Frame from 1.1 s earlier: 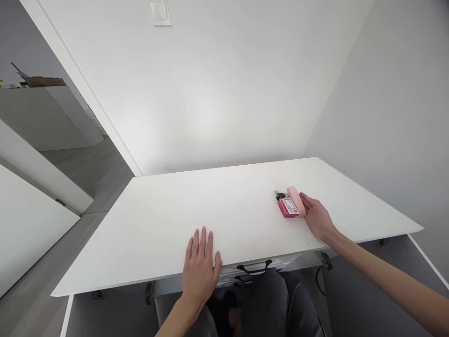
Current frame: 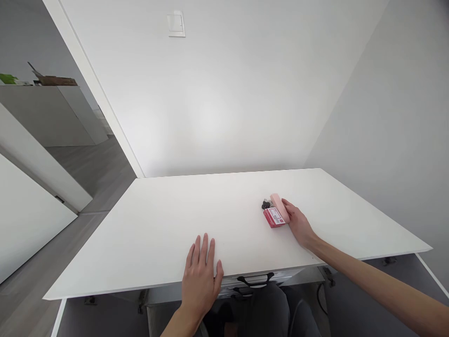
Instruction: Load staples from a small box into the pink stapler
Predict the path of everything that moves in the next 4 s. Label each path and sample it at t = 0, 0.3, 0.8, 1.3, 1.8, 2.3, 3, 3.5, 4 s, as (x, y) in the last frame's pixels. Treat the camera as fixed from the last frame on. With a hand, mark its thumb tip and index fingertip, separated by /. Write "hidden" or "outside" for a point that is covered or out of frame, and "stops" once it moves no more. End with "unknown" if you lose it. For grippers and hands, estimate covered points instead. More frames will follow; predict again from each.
pink stapler: (280, 208) (266, 208) (246, 212) stops
red and white staple box: (275, 216) (261, 217) (240, 221) (240, 220) (240, 220) (239, 219) (172, 215) (160, 218) (148, 225)
black binder clips: (266, 205) (253, 205) (234, 208) stops
left hand: (218, 262)/(216, 238) (217, 262)/(216, 238) (216, 262)/(216, 238) (216, 262)/(216, 238) (231, 237)/(223, 214) (242, 230)/(230, 205) (178, 222)/(161, 207) (166, 223)/(148, 208) (153, 230)/(134, 214)
right hand: (287, 205)/(282, 200) (272, 206)/(267, 200) (252, 211)/(246, 202) (265, 212)/(260, 214) (266, 216)/(278, 222) (266, 215)/(278, 221) (265, 217)/(278, 223) stops

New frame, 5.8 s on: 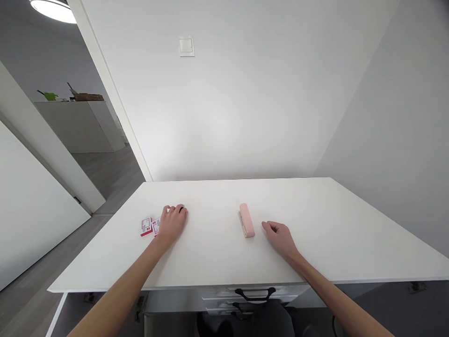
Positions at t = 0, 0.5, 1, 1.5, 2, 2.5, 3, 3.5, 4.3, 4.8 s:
pink stapler: (246, 220) (246, 220) (244, 219) (238, 225) (234, 230) (233, 233) (234, 235) (235, 234) (241, 231) (241, 233)
left hand: (186, 213)/(189, 216) (199, 222)/(203, 215) (216, 230)/(216, 222) (223, 234)/(223, 223) (227, 239)/(226, 238) (228, 240)/(227, 239) (229, 243)/(227, 241) (232, 243)/(230, 243) (237, 241)/(240, 235) (238, 241)/(238, 240)
right hand: (264, 225)/(277, 233) (261, 225)/(271, 236) (241, 225)/(247, 216) (244, 231)/(239, 222) (234, 235)/(235, 227) (233, 238)/(233, 230) (234, 239)/(234, 231) (236, 234)/(236, 230) (240, 227)/(237, 226) (240, 229)/(236, 226)

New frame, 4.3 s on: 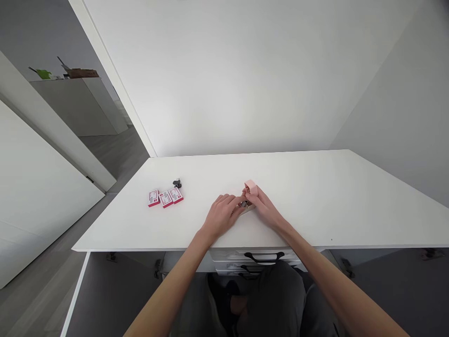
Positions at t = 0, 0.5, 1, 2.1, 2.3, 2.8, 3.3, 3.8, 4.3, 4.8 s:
pink stapler: (249, 195) (249, 196) (249, 202) (251, 219) (260, 240) stops
red and white staple box: (176, 195) (176, 195) (176, 195) (176, 195) (176, 195) (176, 195) (182, 199) (188, 203) (196, 206) (218, 234)
strip of metal staples: hidden hidden hidden (227, 220) (229, 225) (244, 227) (260, 220) (259, 222) (251, 238) hidden
left hand: (243, 208)/(247, 202) (244, 208)/(244, 207) (246, 203)/(246, 207) (224, 218)/(223, 220) (228, 223)/(226, 225) (247, 225)/(245, 227) (192, 201)/(187, 193) (195, 211)/(189, 202) (191, 222)/(179, 204) (210, 254)/(198, 227)
right hand: (247, 194)/(243, 193) (247, 195)/(242, 194) (249, 194)/(244, 196) (246, 205)/(249, 187) (264, 206)/(265, 196) (249, 231)/(247, 231) (263, 223)/(262, 226) (262, 225)/(260, 227) (256, 241)/(254, 241) (248, 258)/(245, 257)

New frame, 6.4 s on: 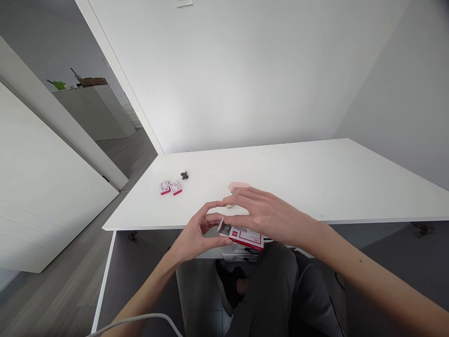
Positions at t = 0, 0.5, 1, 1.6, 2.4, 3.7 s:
red and white staple box: (243, 236) (236, 217) (233, 219) (230, 222) (173, 195) (174, 195)
left hand: (233, 244)/(228, 207) (227, 226)/(224, 203) (221, 209)/(228, 201) (230, 227)/(228, 207) (175, 198)/(169, 191) (228, 196)/(222, 197)
right hand: (240, 215)/(222, 221) (237, 229)/(235, 218) (234, 228)/(232, 214) (226, 229)/(226, 216) (273, 192)/(271, 192) (274, 193)/(271, 193)

